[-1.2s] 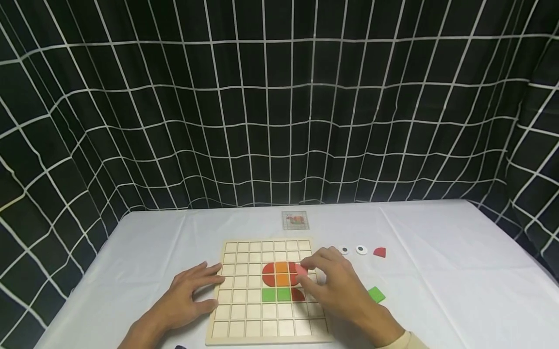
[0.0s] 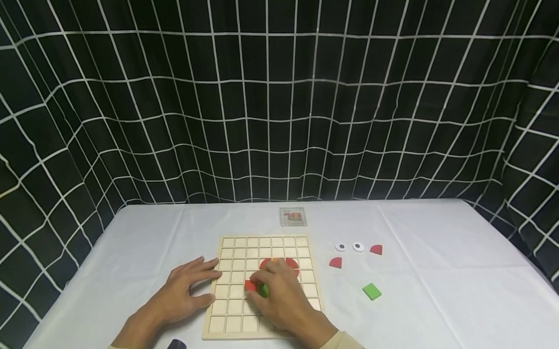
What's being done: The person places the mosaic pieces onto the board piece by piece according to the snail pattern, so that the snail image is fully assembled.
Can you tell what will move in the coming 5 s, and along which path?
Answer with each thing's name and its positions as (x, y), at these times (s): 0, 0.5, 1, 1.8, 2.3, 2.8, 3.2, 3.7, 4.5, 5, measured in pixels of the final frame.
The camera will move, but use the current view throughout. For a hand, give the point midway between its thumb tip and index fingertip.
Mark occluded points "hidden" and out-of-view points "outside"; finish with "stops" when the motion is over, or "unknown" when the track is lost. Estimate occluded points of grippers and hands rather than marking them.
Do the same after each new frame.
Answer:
green square tile: (372, 291) (372, 291) (372, 291) (372, 291) (372, 291) (372, 291) (372, 291) (371, 288) (369, 280) (366, 270)
right hand: (264, 276) (264, 278) (264, 279) (300, 249) (346, 238) (366, 246) (373, 265) (373, 278) (370, 270) (367, 264)

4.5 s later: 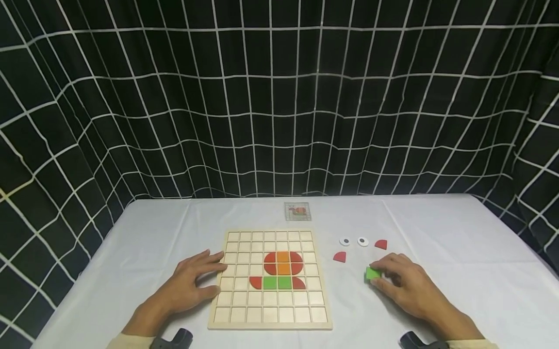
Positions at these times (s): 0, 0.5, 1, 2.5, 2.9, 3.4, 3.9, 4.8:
green square tile: (373, 274) (370, 265) (357, 256) (261, 248) (257, 259) (257, 266) stops
right hand: (375, 265) (372, 258) (361, 251) (273, 244) (268, 252) (268, 258) (268, 259) (270, 251)

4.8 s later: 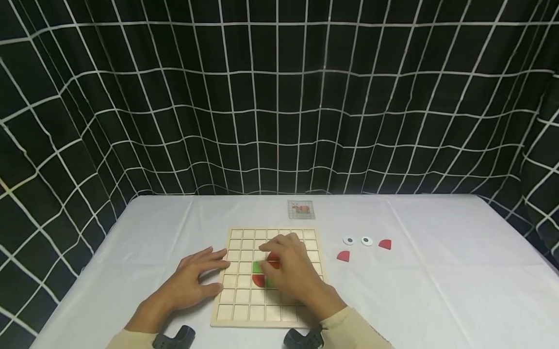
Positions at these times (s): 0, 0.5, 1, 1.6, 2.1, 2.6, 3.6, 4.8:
red quarter-circle tile: (385, 244) (385, 244) (385, 244) (385, 244) (385, 244) (384, 243) (383, 239) (366, 222)
right hand: (274, 249) (297, 227) (332, 216) (369, 213) (384, 222) (384, 233) (383, 231) (368, 216)

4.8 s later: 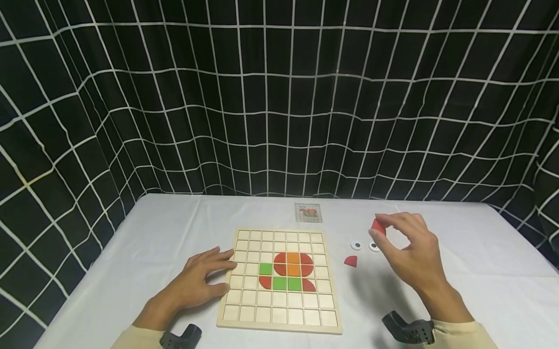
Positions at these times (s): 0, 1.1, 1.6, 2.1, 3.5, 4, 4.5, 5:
red quarter-circle tile: (378, 228) (339, 211) (302, 210) (276, 223) (267, 255) stops
right hand: (378, 221) (342, 207) (306, 206) (284, 216) (276, 247) (280, 242) (291, 221) (319, 218)

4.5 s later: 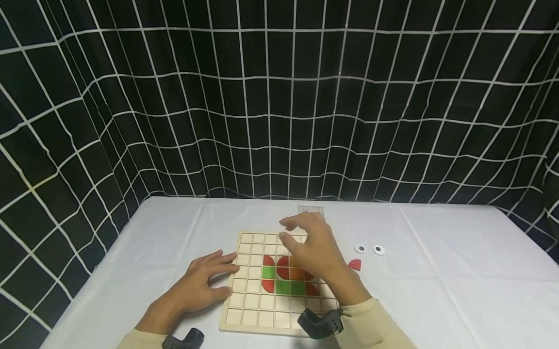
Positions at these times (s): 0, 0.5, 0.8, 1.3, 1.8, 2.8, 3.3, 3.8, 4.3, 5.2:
red quarter-circle tile: (355, 265) (355, 265) (355, 265) (355, 265) (355, 265) (353, 258) (351, 242) (349, 235) (334, 228) (263, 225)
right hand: (294, 224) (322, 221) (344, 220) (363, 229) (359, 248) (358, 251) (356, 236) (356, 231) (343, 224) (277, 220)

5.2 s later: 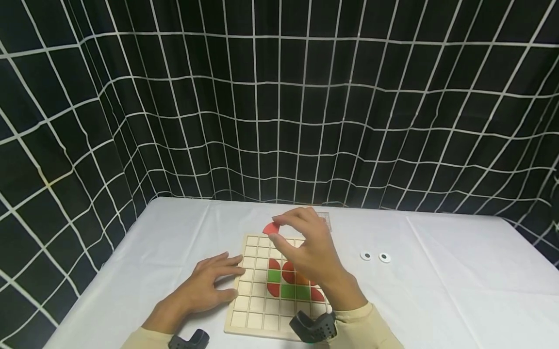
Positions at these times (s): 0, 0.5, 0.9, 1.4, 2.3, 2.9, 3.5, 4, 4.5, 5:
red quarter-circle tile: (272, 229) (265, 239) (263, 253) (263, 262) stops
right hand: (285, 225) (278, 233) (277, 245) (276, 252) (275, 247) (288, 226) (332, 213) (370, 214) (384, 225) (385, 247)

